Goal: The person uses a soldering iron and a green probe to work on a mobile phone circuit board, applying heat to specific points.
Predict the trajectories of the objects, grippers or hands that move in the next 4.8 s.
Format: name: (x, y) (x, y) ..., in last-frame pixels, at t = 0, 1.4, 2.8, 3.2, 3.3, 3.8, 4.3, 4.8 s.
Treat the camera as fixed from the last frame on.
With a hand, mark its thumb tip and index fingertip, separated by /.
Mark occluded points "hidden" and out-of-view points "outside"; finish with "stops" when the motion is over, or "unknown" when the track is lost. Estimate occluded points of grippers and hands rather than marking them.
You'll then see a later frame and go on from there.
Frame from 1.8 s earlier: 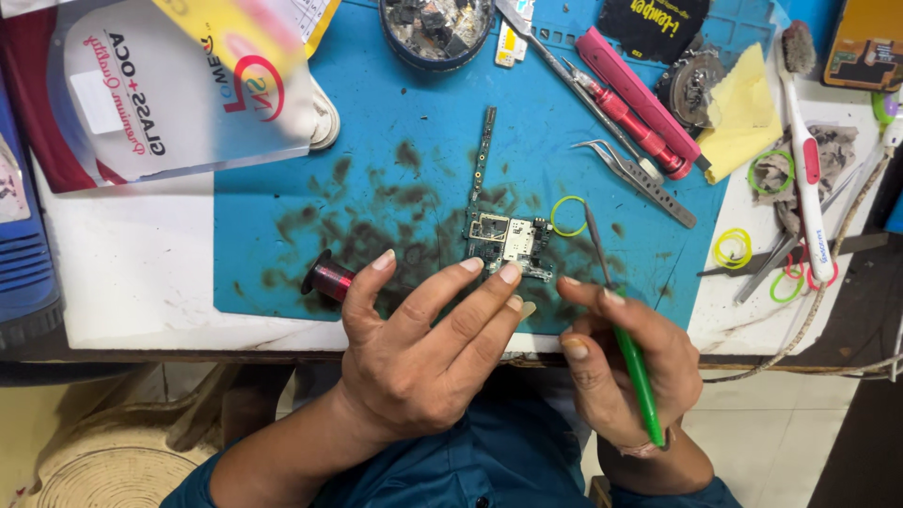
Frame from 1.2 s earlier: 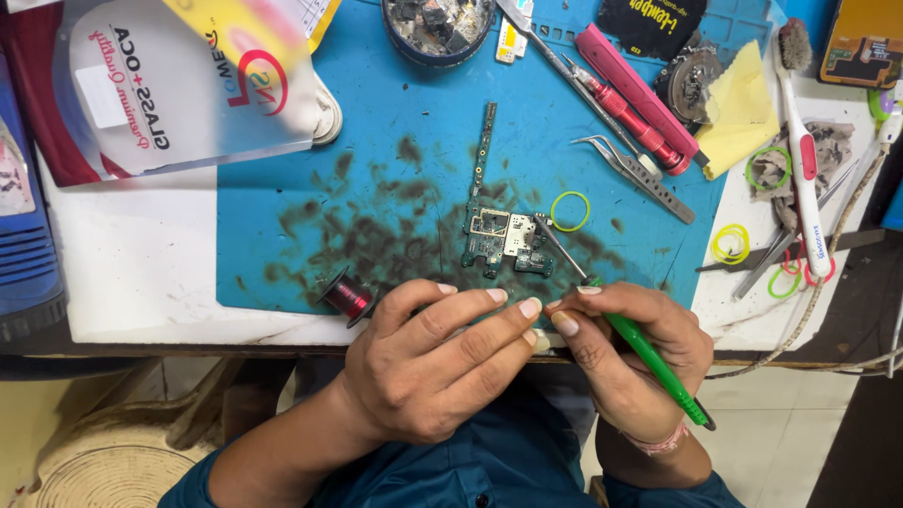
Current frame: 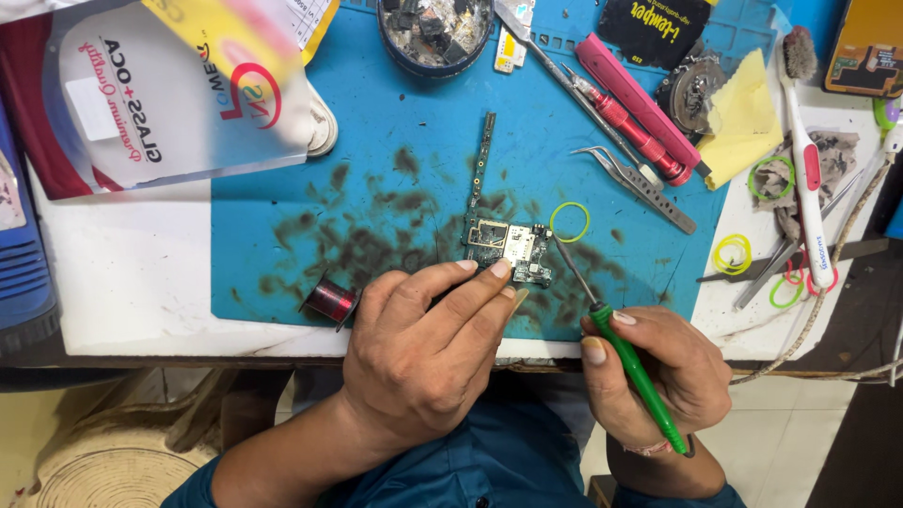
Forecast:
green-handled soldering iron: (625, 353) (621, 375) (614, 379) stops
right hand: (598, 330)/(624, 314) (590, 339)/(619, 336) (582, 342)/(609, 341) stops

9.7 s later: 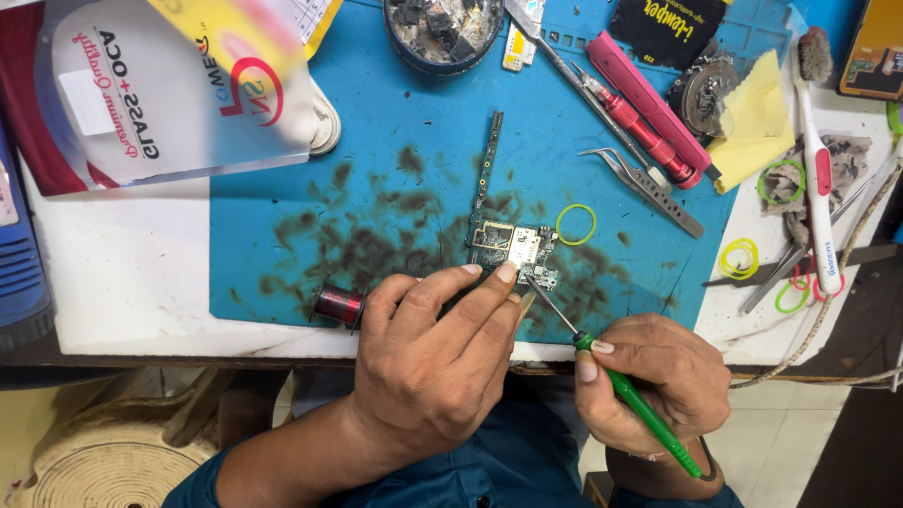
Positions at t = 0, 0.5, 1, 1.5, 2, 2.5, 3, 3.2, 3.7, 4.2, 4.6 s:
green-handled soldering iron: (618, 380) (616, 380) (619, 382) (629, 379) (631, 373) (632, 387) (626, 386) (621, 384) (618, 388) (649, 366) (632, 354)
small spool of red wire: (337, 305) (331, 305) (328, 307) (326, 308) (325, 307) (316, 300) (313, 297) (313, 297) (309, 294) (337, 291) (370, 300)
left hand: (516, 308)/(514, 290) (509, 314)/(514, 293) (511, 310)/(515, 296) (507, 311)/(517, 288) (499, 312)/(514, 288) (492, 328)/(507, 304) (485, 332)/(502, 304) (484, 330)/(501, 302) (495, 330)/(502, 311) (509, 353)/(528, 335) (518, 376)/(538, 356)
right hand: (583, 346)/(611, 345) (582, 346)/(608, 346) (587, 351)/(615, 348) (600, 347)/(626, 345) (604, 347)/(629, 339) (603, 355)/(629, 355) (594, 353)/(620, 357) (589, 350)/(615, 354) (585, 354)/(607, 355) (602, 354)/(624, 321) (560, 356)/(592, 319)

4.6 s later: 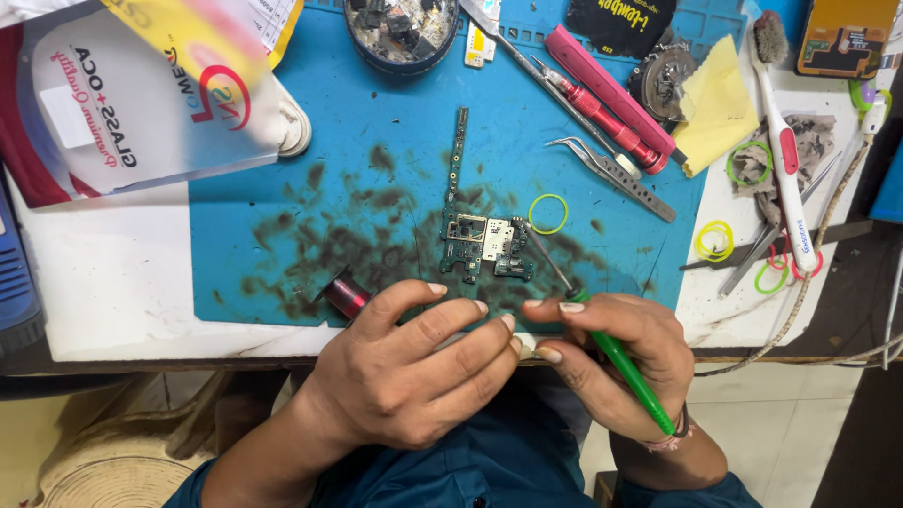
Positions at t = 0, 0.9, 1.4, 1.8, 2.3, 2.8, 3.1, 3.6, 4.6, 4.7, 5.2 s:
green-handled soldering iron: (610, 341) (628, 353) (622, 350) (615, 353) (605, 367) (599, 366) stops
small spool of red wire: (348, 296) (327, 290) stops
left hand: (495, 365)/(513, 345) (483, 313)/(497, 287) (488, 311)/(497, 289) (477, 305)/(493, 283) stops
right hand: (542, 347)/(568, 308) (596, 335)/(603, 304) (601, 333)/(621, 310) (590, 332)/(616, 317) (577, 338)/(600, 331) (568, 335)/(590, 331) stops

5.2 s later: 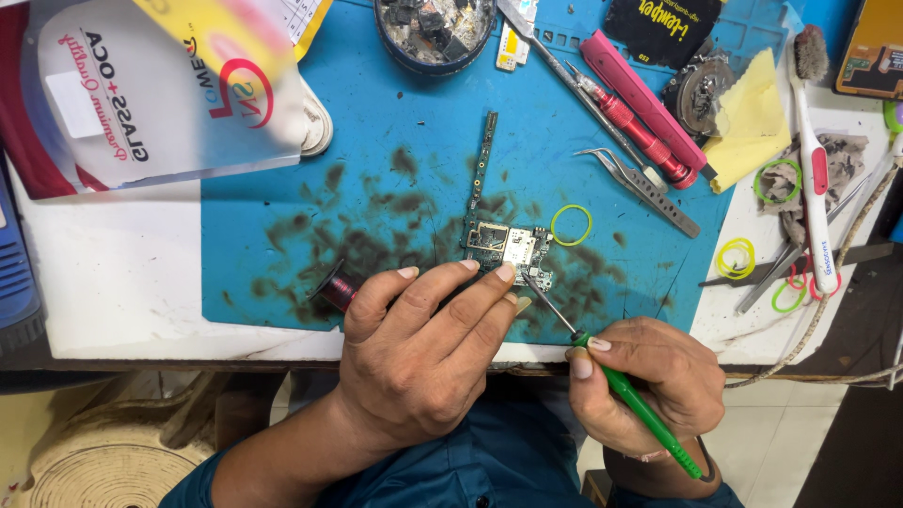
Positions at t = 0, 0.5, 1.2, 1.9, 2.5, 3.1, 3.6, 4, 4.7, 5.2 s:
green-handled soldering iron: (615, 377) (621, 378) (616, 379) (610, 383) (612, 382) (610, 381) (608, 381) (608, 381) (612, 384) (634, 371)
right hand: (581, 342)/(607, 342) (589, 347)/(615, 343) (583, 344)/(608, 345) (575, 347)/(601, 346) (578, 345)/(605, 345) (576, 347)/(600, 346) (574, 347)/(598, 345) (575, 346)/(598, 345) (581, 349)/(605, 348) (604, 340)/(623, 329)

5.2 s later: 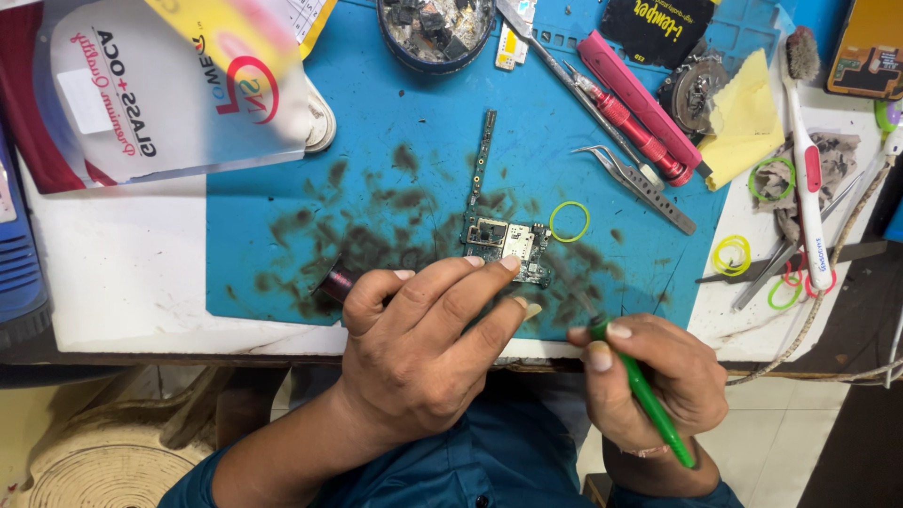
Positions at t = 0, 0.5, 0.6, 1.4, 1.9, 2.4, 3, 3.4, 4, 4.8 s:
green-handled soldering iron: (629, 367) (628, 362) (629, 364) (625, 381) (626, 357) (612, 337) (647, 356) (642, 355) (642, 361) (618, 392)
small spool of red wire: (337, 285) (333, 284) (331, 284) (328, 285) (356, 266) (409, 271) (373, 268) (366, 277) (365, 276) (369, 282)
left hand: (492, 318)/(520, 295) (496, 310)/(519, 293) (495, 311)/(517, 292) (500, 307)/(510, 295) (512, 324)/(521, 317) (511, 352)/(529, 339) (499, 323)/(517, 307) (494, 321)/(513, 301) (502, 319)/(518, 300) (490, 336)/(502, 317)
right hand: (600, 336)/(618, 325) (601, 337)/(633, 328) (600, 335)/(634, 329) (598, 351)/(623, 350) (588, 339)/(610, 314) (562, 328)/(585, 297) (613, 332)/(621, 306) (615, 339)/(647, 316) (608, 335)/(629, 326) (589, 364)/(614, 356)

